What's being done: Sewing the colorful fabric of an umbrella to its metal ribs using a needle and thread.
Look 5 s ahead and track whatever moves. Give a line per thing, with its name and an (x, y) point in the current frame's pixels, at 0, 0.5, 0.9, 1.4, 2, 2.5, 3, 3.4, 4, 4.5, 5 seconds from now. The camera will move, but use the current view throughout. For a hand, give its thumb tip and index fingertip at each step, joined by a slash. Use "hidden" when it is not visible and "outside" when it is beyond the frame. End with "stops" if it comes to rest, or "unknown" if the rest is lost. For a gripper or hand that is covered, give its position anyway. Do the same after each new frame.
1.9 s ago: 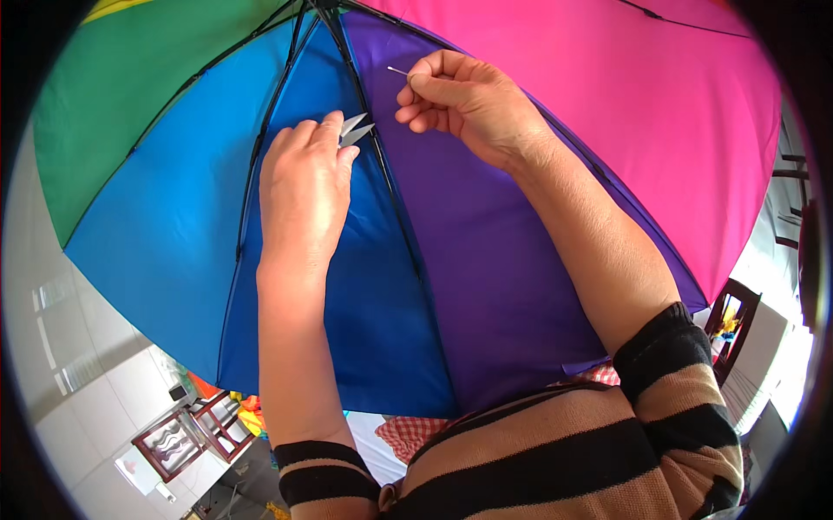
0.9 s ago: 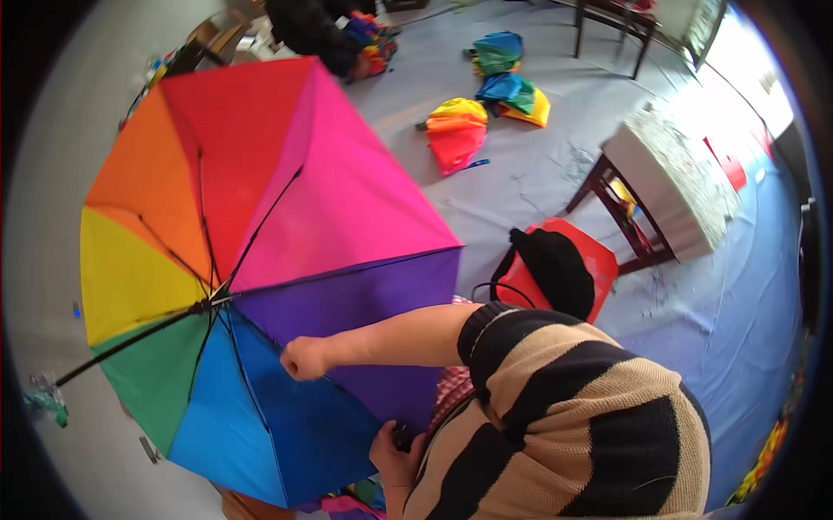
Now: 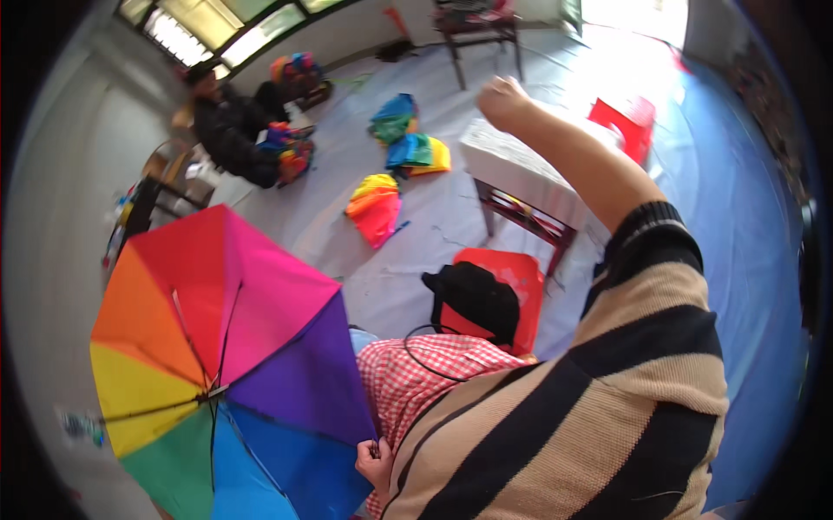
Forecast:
rainbow umbrella: (228, 370) (224, 381) (220, 381) (227, 382) (225, 381) (225, 380) (230, 382) (269, 395) (267, 380) (232, 365) (227, 374)
metal thread snips: (375, 450) (383, 443) (377, 450) (318, 476) (318, 480) (320, 480) (318, 480) (311, 487) (309, 486) (307, 480) (305, 478)
left hand: (381, 439)/(376, 448) (390, 433)/(385, 440) (378, 440)/(376, 448) (315, 471)/(320, 477) (314, 473)/(320, 478) (314, 473)/(320, 478) (312, 473)/(316, 477) (307, 474)/(308, 479) (304, 475)/(304, 478) stops
right hand: (499, 115)/(498, 114) (482, 141)/(472, 136) (329, 369)/(309, 361) (331, 377)/(321, 363) (329, 375)/(320, 363) (330, 375)/(321, 363) (329, 376)/(319, 364) (345, 291)/(344, 293) (437, 302)/(436, 306) (471, 281)/(476, 280) (515, 151)/(524, 142)

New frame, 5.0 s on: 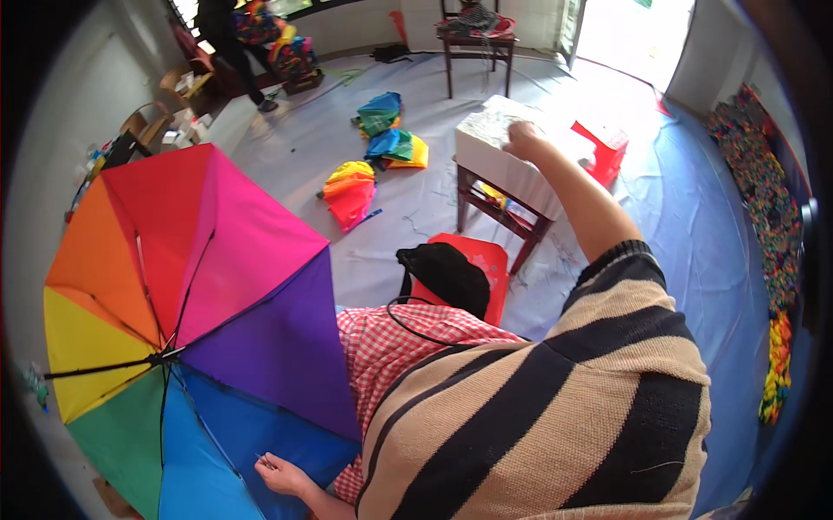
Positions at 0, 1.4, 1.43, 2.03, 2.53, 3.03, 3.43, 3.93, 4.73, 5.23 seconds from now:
rainbow umbrella: (189, 338) hidden hidden (205, 331) (222, 345) (234, 350) (244, 348) (255, 352) (261, 393) (261, 393)
metal thread snips: (267, 463) hidden hidden (270, 456) (269, 467) (274, 468) (281, 471) (284, 472) (218, 374) (265, 311)
sewing needle: hidden hidden hidden hidden (398, 144) hidden hidden hidden (251, 288) (269, 273)
pale green thread: hidden hidden hidden hidden (435, 180) hidden hidden hidden hidden (288, 293)
right hand: (505, 149)/(513, 143) (526, 147)/(521, 144) (526, 147)/(521, 145) (518, 133)/(527, 134) (399, 142)/(406, 145) (399, 114)/(403, 114) (322, 88)/(326, 88) (295, 108)/(297, 111) (254, 277)/(261, 285) (276, 266)/(283, 273)

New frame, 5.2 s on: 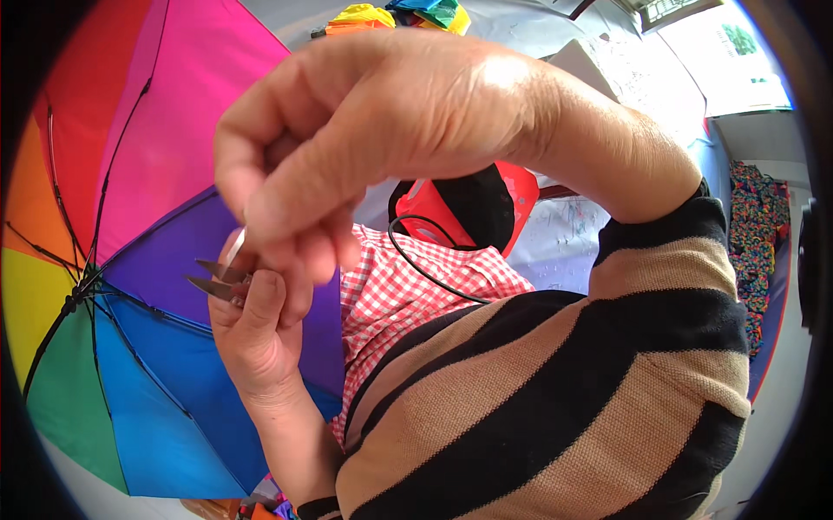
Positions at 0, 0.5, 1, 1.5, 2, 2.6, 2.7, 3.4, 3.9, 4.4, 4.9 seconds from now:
rainbow umbrella: (143, 260) (143, 260) (143, 260) (143, 260) (143, 260) (143, 260) (186, 360) (182, 386) (195, 377) (207, 375) (234, 368)
metal thread snips: (221, 281) (206, 326) (198, 356) (214, 485) (246, 490) (232, 361) (230, 361) (213, 365) (218, 374) (219, 371) (221, 360)
sewing needle: (236, 247) (188, 379) outside outside outside outside outside (209, 231) (230, 337) stops
pale green thread: (280, 266) (269, 257) (259, 247) (233, 366) (257, 363) hidden hidden hidden (270, 264) (256, 272) (256, 276)
left hand: (232, 268)/(280, 253) (191, 260)/(230, 250) (216, 325)/(231, 327) (214, 466)/(226, 473) (245, 474)/(251, 476) (227, 351)/(225, 350) (227, 319)/(224, 325) (225, 347)/(232, 338) (227, 355)/(229, 343) (226, 350)/(227, 341) (221, 351)/(232, 342)
right hand: (259, 234)/(275, 239) (230, 304)/(236, 304) outside/(182, 37) outside outside outside (246, 114)/(247, 113) (250, 308)/(248, 309) (235, 323)/(233, 324) (230, 331)/(226, 334) (237, 306)/(220, 313)

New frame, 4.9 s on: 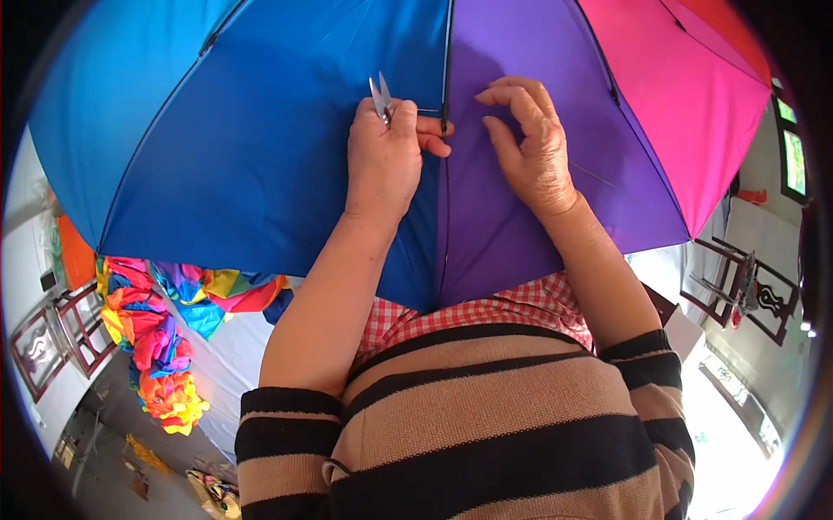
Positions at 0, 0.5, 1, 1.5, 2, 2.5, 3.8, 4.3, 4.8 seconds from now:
rainbow umbrella: (404, 130) (399, 137) (401, 138) (402, 147) (401, 146) (400, 148) (427, 104) (424, 114) (422, 120)
metal thread snips: (381, 99) (385, 99) (384, 102) (387, 101) (384, 100) (388, 99) (389, 103) (363, 109) (361, 108)
sewing needle: (429, 110) (433, 112) (434, 111) (441, 113) (433, 110) (436, 108) hidden (439, 82) (426, 116)
pale green thread: (592, 175) (590, 176) (592, 177) (588, 172) (584, 173) (584, 172) (634, 133) (567, 121) (559, 116)
left hand: (407, 98)/(419, 112) (416, 92)/(429, 109) (420, 94)/(430, 110) (428, 99)/(436, 111) (411, 98)/(423, 113) (418, 96)/(429, 109) (437, 118)/(425, 106) (410, 114)/(414, 108) (406, 111)/(410, 106)
right hand: (495, 120)/(487, 99) (495, 121)/(489, 105) (496, 121)/(488, 105) (480, 122)/(474, 105) (474, 121)/(470, 104) unknown

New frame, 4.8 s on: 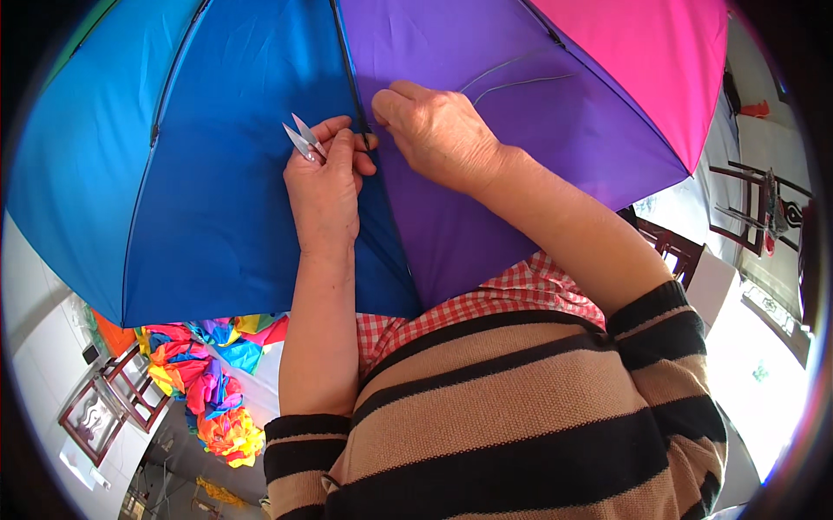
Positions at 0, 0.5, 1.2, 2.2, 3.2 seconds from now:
rainbow umbrella: (364, 130) (364, 138) (361, 145) (364, 157) (367, 149)
metal thread snips: (305, 139) (312, 129) (315, 130) (315, 130) (324, 130)
pale green thread: (508, 78) (497, 80) (503, 85) (502, 90) (494, 90)
left hand: (347, 127)/(353, 119) (338, 119)/(348, 125) (340, 118)/(354, 124) (340, 118)/(355, 124) (367, 118)/(371, 125)
right hand: (398, 119)/(399, 112) (407, 141)/(406, 128) (422, 159)/(422, 149) (436, 157)/(440, 143) (431, 147)/(423, 140)

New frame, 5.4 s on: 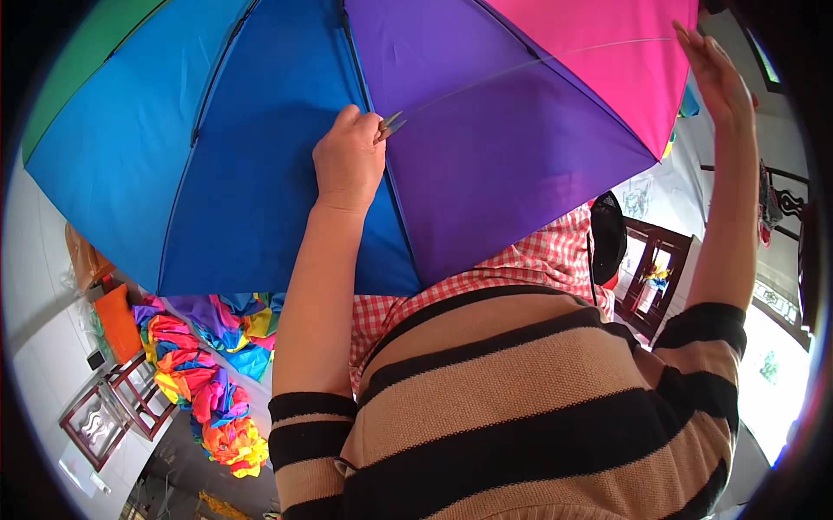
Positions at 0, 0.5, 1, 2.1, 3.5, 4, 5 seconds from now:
rainbow umbrella: (364, 123) (364, 123) (364, 123) outside (340, 63) (332, 58) (351, 49)
metal thread snips: (388, 127) (363, 123) (357, 126) (394, 238) (361, 107) (208, 112) (274, 38)
sewing needle: hidden hidden hidden hidden (489, 120) (444, 75) (352, 7)
pale green thread: (534, 61) hidden hidden hidden (533, 96) hidden hidden
left hand: (382, 129)/(376, 129) (364, 137)/(357, 126) (352, 138)/(349, 127) (406, 233)/(393, 236) (354, 113)/(340, 108) (221, 120)/(208, 116) (297, 25)/(299, 22)

